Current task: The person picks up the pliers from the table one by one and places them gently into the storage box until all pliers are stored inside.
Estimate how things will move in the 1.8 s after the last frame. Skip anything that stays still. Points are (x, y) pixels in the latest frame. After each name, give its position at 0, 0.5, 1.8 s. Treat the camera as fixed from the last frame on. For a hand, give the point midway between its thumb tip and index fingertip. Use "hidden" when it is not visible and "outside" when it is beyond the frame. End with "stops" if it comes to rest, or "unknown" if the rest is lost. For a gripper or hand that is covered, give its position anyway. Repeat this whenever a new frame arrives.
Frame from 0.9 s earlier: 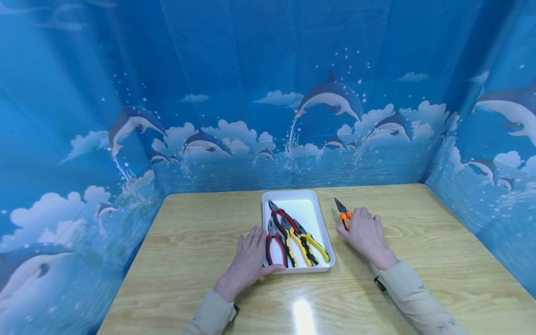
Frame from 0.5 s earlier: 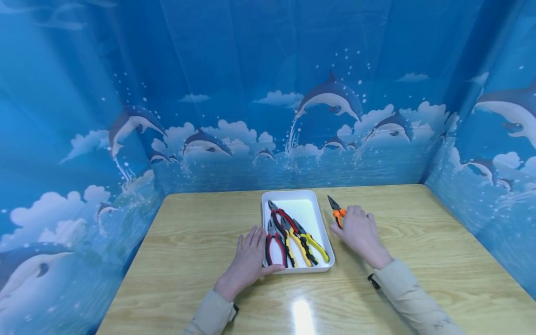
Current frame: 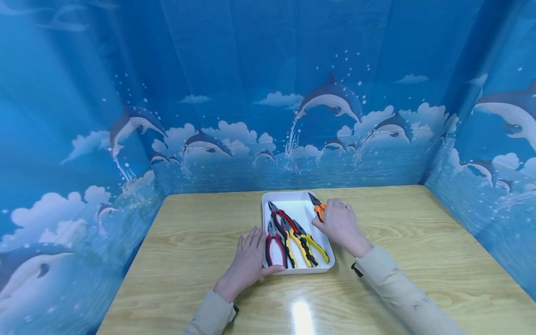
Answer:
orange-handled needle-nose pliers: (320, 208) (307, 211) (301, 216)
right hand: (322, 218) (310, 217) (304, 227)

